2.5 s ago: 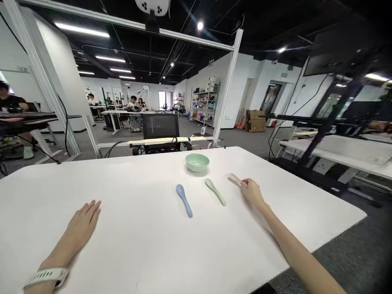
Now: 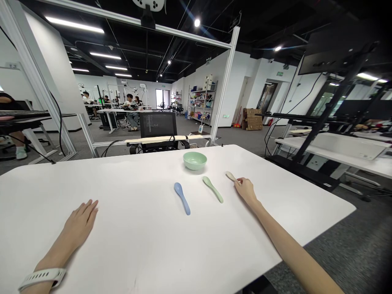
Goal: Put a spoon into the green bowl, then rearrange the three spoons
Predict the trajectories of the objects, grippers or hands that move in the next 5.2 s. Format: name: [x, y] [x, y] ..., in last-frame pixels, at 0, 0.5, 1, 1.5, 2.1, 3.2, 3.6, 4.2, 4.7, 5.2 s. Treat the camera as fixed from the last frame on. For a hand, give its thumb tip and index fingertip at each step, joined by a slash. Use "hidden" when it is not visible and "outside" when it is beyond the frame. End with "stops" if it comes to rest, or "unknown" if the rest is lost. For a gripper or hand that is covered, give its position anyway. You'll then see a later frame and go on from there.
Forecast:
beige spoon: [233, 179] [234, 179] [234, 179] [234, 179] [235, 181] [232, 176] [228, 170] [196, 161] stops
right hand: [233, 179]/[235, 182] [235, 179]/[235, 182] [236, 181]/[236, 181] [235, 180]/[236, 181] [215, 182]/[211, 178] [230, 178]/[227, 173] [229, 170]/[229, 175] [197, 160]/[198, 161] [212, 166]/[208, 164] [216, 184]/[210, 182]

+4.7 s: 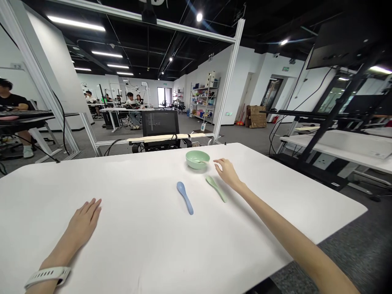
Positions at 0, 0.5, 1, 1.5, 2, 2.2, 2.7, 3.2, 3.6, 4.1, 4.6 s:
beige spoon: [202, 162] [202, 162] [202, 162] [197, 160] [200, 148] [200, 167] [195, 181] [230, 169] [220, 175] [213, 184] [211, 184]
blue spoon: [185, 197] [185, 197] [185, 197] [185, 197] [185, 197] [185, 197] [191, 186] [224, 172] [218, 179] [211, 180] [210, 179]
green spoon: [216, 188] [216, 188] [216, 188] [216, 188] [216, 188] [216, 188] [216, 188] [216, 188] [210, 186] [191, 193] [189, 193]
left hand: [97, 209]/[100, 201] [96, 208]/[99, 201] [97, 209]/[98, 202] [98, 209]/[100, 201] [98, 209]/[99, 201] [98, 208]/[100, 200] [159, 194]/[157, 201] [229, 207]/[221, 194] [218, 201]/[215, 188] [196, 208]/[196, 191] [195, 208]/[194, 191]
right hand: [215, 165]/[211, 162] [219, 183]/[213, 181] [209, 159]/[206, 159] [198, 161]/[199, 159] [203, 152]/[203, 152] [194, 175]/[198, 174] [195, 191]/[198, 192] [226, 177]/[229, 179] [218, 182]/[222, 184] [212, 190]/[217, 191] [213, 189]/[216, 191]

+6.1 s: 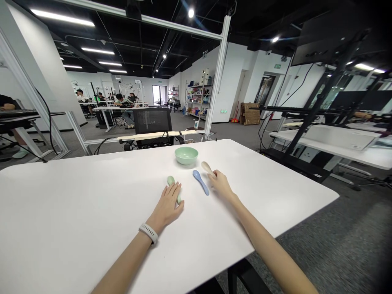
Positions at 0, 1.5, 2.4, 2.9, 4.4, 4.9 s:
beige spoon: [209, 170] [224, 172] [228, 176] [228, 176] [224, 171] [193, 153]
left hand: [182, 201]/[183, 185] [181, 200]/[183, 185] [129, 184]/[128, 172] [82, 206]/[81, 199] stops
right hand: [209, 174]/[209, 177] [227, 174]/[226, 172] [211, 172]/[206, 167] [205, 174]/[200, 171] [225, 171]/[226, 175] [197, 153]/[197, 154]

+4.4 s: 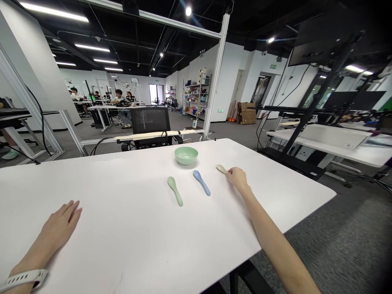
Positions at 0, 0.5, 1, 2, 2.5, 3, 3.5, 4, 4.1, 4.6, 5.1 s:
beige spoon: [225, 171] [194, 154] [189, 157] [191, 157] [189, 157] [183, 151] [180, 172] [221, 166] [222, 165] [225, 164] [226, 164]
green spoon: [175, 190] [175, 190] [175, 190] [175, 190] [175, 190] [175, 190] [181, 179] [220, 171] stops
right hand: [225, 171]/[227, 174] [197, 153]/[197, 154] [192, 150]/[192, 151] [208, 175]/[203, 172] [191, 154]/[193, 154] [185, 156]/[185, 159] [184, 184]/[186, 184] [224, 177]/[226, 175] stops

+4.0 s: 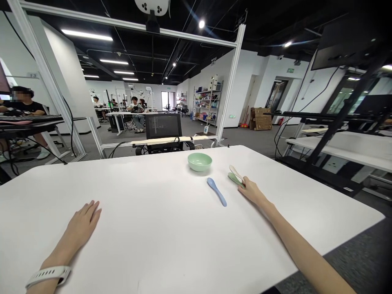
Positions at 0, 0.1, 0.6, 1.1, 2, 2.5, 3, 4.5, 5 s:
beige spoon: [236, 174] [238, 173] [240, 172] [242, 172] [187, 193] [185, 192] [186, 193] [187, 197] [187, 197]
right hand: [239, 186]/[242, 185] [238, 186]/[242, 185] [241, 185]/[244, 183] [242, 185]/[243, 183] [187, 200]/[189, 199] [189, 201]/[188, 200] [187, 200]/[189, 199] [220, 184]/[213, 181] [219, 184]/[213, 181]

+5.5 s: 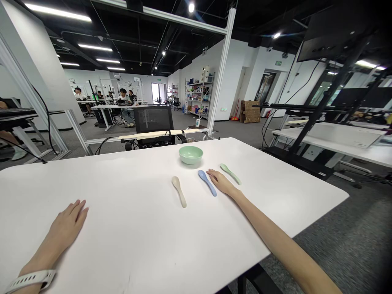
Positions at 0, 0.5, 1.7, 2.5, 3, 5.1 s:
beige spoon: [179, 190] [179, 190] [180, 181] [190, 157] [194, 158] [194, 158]
right hand: [210, 176]/[204, 173] [210, 176]/[205, 173] [184, 186]/[179, 182] [193, 156]/[192, 156] [204, 154]/[200, 151] unknown

